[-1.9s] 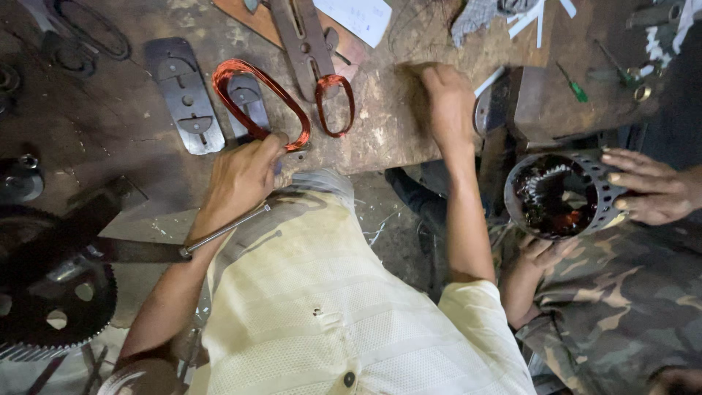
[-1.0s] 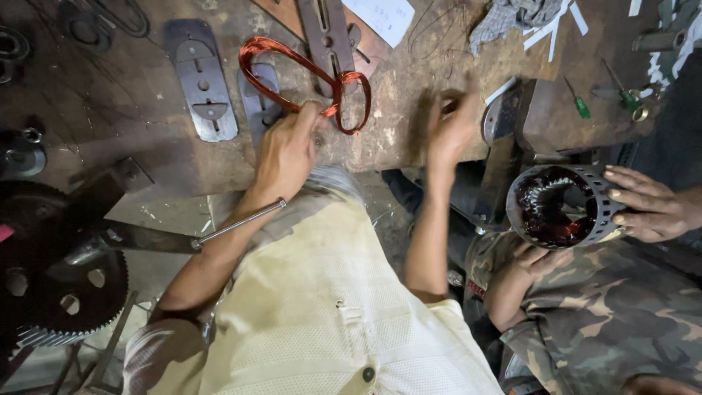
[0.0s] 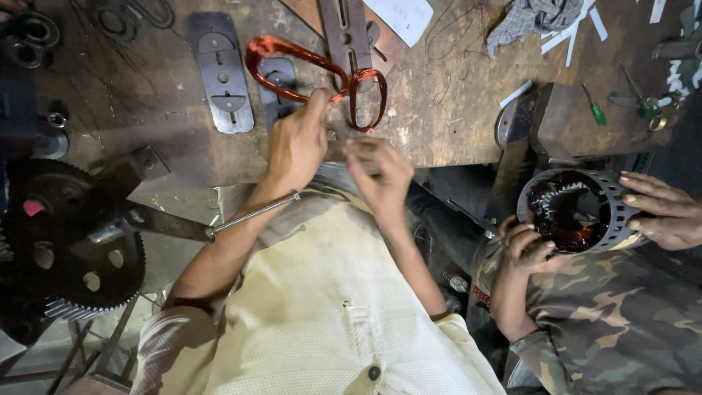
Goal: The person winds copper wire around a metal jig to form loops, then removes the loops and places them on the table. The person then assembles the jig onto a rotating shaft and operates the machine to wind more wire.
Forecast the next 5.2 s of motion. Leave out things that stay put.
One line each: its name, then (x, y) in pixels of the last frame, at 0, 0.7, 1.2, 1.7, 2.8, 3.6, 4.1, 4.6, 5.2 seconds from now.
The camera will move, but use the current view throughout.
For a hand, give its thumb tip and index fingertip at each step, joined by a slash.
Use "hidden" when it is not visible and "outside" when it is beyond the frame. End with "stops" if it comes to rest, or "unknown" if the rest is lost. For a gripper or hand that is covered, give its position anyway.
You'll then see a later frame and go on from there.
large copper wire coil: (296, 70) (298, 78) (293, 80) (291, 72) (300, 56) (294, 80) (318, 59) (313, 63) (325, 54)
left hand: (318, 120)/(324, 96) (306, 125)/(318, 100) (302, 132)/(307, 122) (289, 126)/(304, 102) (316, 91)/(317, 83) (301, 137)/(310, 104) (314, 153)/(314, 142) (316, 132)/(332, 125) (337, 95)/(333, 84)
right hand: (360, 153)/(363, 144) (328, 165)/(326, 155) (358, 96)/(346, 90) (333, 122)/(329, 111) (335, 130)/(333, 119) (330, 146)/(338, 136) (339, 130)/(358, 124) (348, 127)/(357, 122) (342, 119)/(356, 122)

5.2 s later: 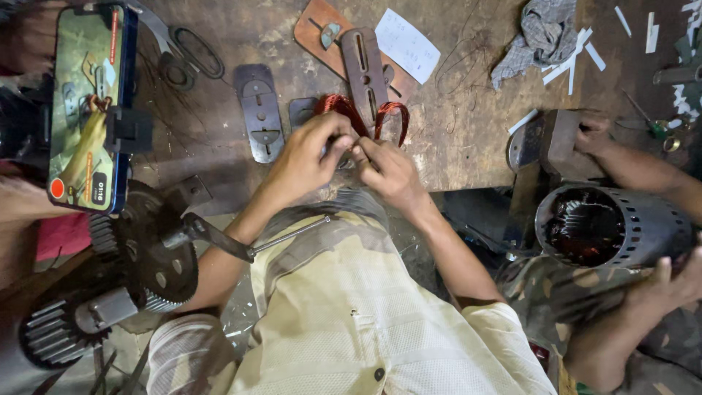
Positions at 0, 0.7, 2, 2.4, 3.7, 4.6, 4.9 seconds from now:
large copper wire coil: (341, 112) (362, 134) (235, 149) stops
scissors: (173, 46) (173, 46) hidden hidden (226, 261) (225, 228) (188, 136)
left hand: (350, 140)/(346, 132) (327, 174)/(307, 140) (239, 235)/(236, 222) (225, 225)/(220, 217) (220, 239)/(215, 232) (118, 252)/(118, 247) (116, 228)/(118, 219)
right hand: (355, 160)/(366, 162) (376, 174)/(389, 171) (124, 97)/(105, 78) (139, 70)/(148, 61) (258, 265)/(264, 242) (231, 261)/(239, 218) (207, 186)/(202, 153)

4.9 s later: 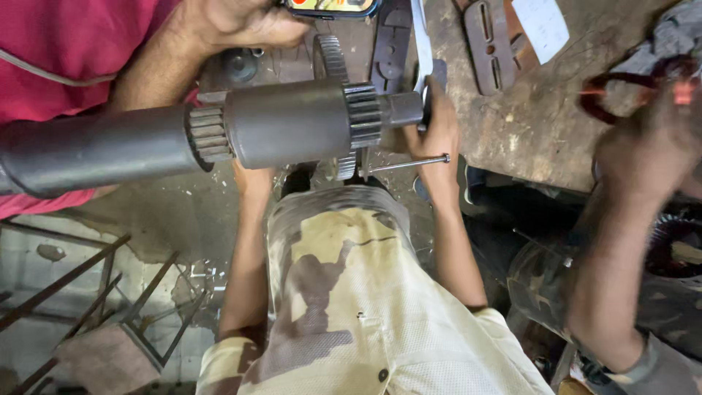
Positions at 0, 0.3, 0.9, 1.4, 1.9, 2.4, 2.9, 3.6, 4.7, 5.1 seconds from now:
scissors: (423, 60) outside outside stops
larger blue-grey jig plate: (392, 46) (392, 46) (392, 46) (392, 46) (392, 46) (392, 46) (392, 46) (392, 46) (390, 63) (473, 117)
smaller blue-grey jig plate: (437, 88) (437, 88) (437, 88) (437, 88) (437, 88) (435, 107) (438, 99) (442, 102) (461, 110) (485, 79)
orange jig base plate: (518, 38) (518, 38) (518, 38) (518, 38) (518, 38) (518, 38) (486, 10) (465, 104) (452, 107) (452, 107)
dark brown slotted jig plate: (489, 48) (489, 48) (490, 22) (518, 33) outside outside (600, 11) stops
left hand: (263, 139)/(260, 131) (279, 132)/(274, 127) (274, 139)/(256, 129) (298, 164)/(274, 150) (292, 164)/(265, 155) (440, 164)/(445, 123) (455, 155)/(463, 120) (443, 155)/(461, 126) (402, 101)/(413, 76) (467, 151)/(479, 133)
right hand: (412, 119)/(434, 82) (448, 28)/outside (489, 30)/outside (505, 69)/(552, 20) (553, 16)/outside (531, 20)/(563, 2) (484, 71)/(516, 25) (472, 146)/(474, 125) (490, 115)/(491, 108) (537, 99)/(545, 87)

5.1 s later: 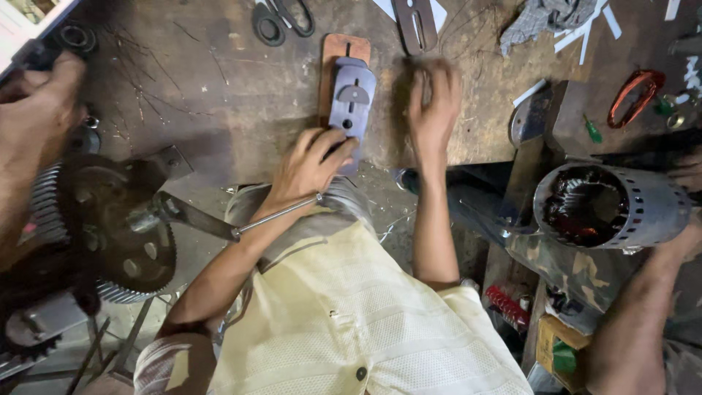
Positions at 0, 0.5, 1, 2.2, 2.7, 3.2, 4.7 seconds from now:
larger blue-grey jig plate: (350, 118) (350, 116) (361, 109) (361, 131) (356, 170) (364, 226) outside
smaller blue-grey jig plate: (351, 68) (356, 82) (361, 98) (359, 119) (355, 161) (364, 215) outside
orange jig base plate: (340, 93) (340, 93) (358, 89) (361, 105) (363, 150) (378, 187) outside
dark brown slotted jig plate: (415, 15) (413, 25) (400, 89) (385, 139) (373, 177) (360, 277) hidden
left hand: (347, 165)/(353, 143) (352, 157)/(359, 133) (341, 129)/(343, 102) (366, 155)/(336, 104) (362, 197)/(339, 154) (353, 260)/(334, 190) outside
right hand: (418, 76)/(421, 61) (401, 43)/(434, 12) (358, 161)/(402, 128) (376, 157)/(395, 129) (369, 202)/(378, 182) (367, 262)/(378, 217) outside

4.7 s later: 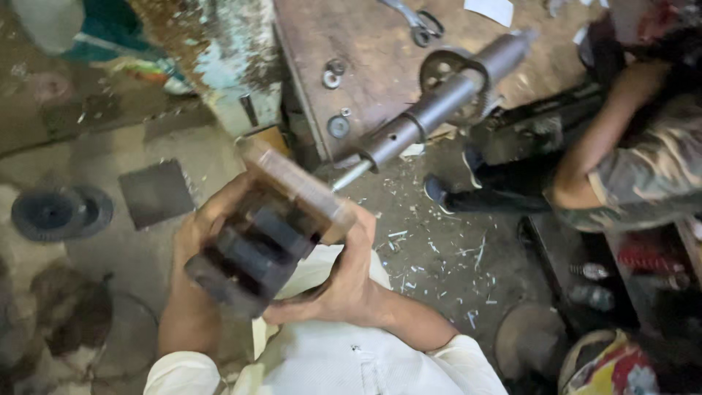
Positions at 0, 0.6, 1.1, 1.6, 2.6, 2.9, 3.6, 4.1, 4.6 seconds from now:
larger blue-grey jig plate: (252, 259) (326, 186) (223, 301) (226, 271) (295, 210) (321, 229) (370, 252) (383, 260) (383, 252)
smaller blue-grey jig plate: (274, 228) (349, 162) (230, 260) (238, 247) (295, 199) (321, 212) (373, 239) (387, 248) (392, 239)
orange jig base plate: (296, 189) (381, 138) (238, 222) (221, 211) (295, 190) (326, 202) (385, 230) (401, 234) (402, 228)
dark brown slotted jig plate: (225, 285) (296, 207) (206, 328) (214, 298) (294, 228) (319, 252) (371, 270) (382, 275) (364, 278)
metal spacer sleeve: (386, 143) (386, 143) (386, 143) (386, 143) (367, 162) (205, 252) (336, 102) (324, 49) (319, 46)
left hand: (259, 214)/(271, 162) (293, 186)/(324, 123) (225, 204)/(251, 201) (209, 297)/(232, 271) (374, 175)/(367, 141) (235, 261)/(212, 216) (342, 106)/(334, 90) (336, 62)/(323, 43) (283, 120)/(286, 100)
right hand: (264, 309)/(333, 205) (282, 240)/(388, 174) (234, 335)/(301, 230) (240, 324)/(265, 225) (292, 248)/(315, 206) (326, 257)/(341, 219) (377, 277)/(390, 248) (386, 283)/(407, 256) (353, 292)/(405, 247)

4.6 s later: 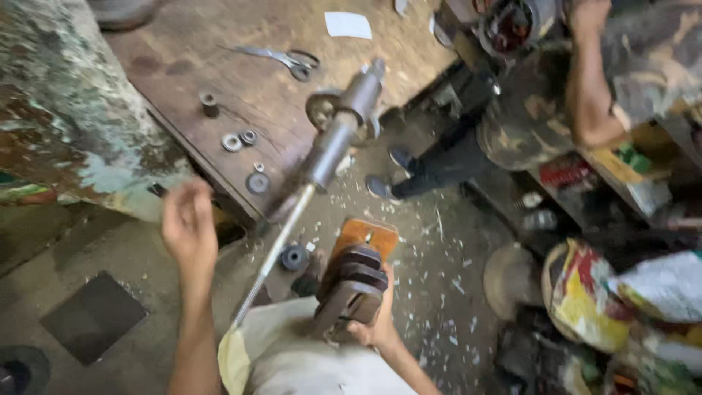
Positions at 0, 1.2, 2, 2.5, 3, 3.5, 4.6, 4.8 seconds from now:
larger blue-grey jig plate: (355, 276) (273, 223) (272, 214) (271, 221) outside (217, 281) (306, 283) (313, 281)
smaller blue-grey jig plate: (358, 261) (281, 194) (289, 185) (284, 192) hidden hidden hidden hidden
orange jig base plate: (362, 247) (299, 168) (310, 159) (302, 165) (210, 389) (205, 261) (299, 256) (310, 250)
dark brown slotted jig plate: (349, 309) (253, 252) (252, 244) (251, 252) outside (231, 302) (314, 294) (321, 290)
pair of ball bearings: (239, 140) (239, 140) (239, 140) (239, 140) (239, 140) (239, 140) (226, 158) (190, 173)
left hand: (204, 201)/(199, 179) (220, 276)/(254, 164) (241, 260)/(247, 161) (246, 271)/(250, 167) (157, 375)/(130, 309) (195, 291)/(166, 271) (243, 165)/(236, 141) (221, 180)/(199, 154)
right hand: (344, 328)/(372, 262) (254, 287)/(336, 201) (266, 280)/(336, 186) (259, 282)/(330, 185) outside/(243, 339) (229, 300)/(229, 256) (323, 294)/(319, 265) (330, 292)/(325, 265)

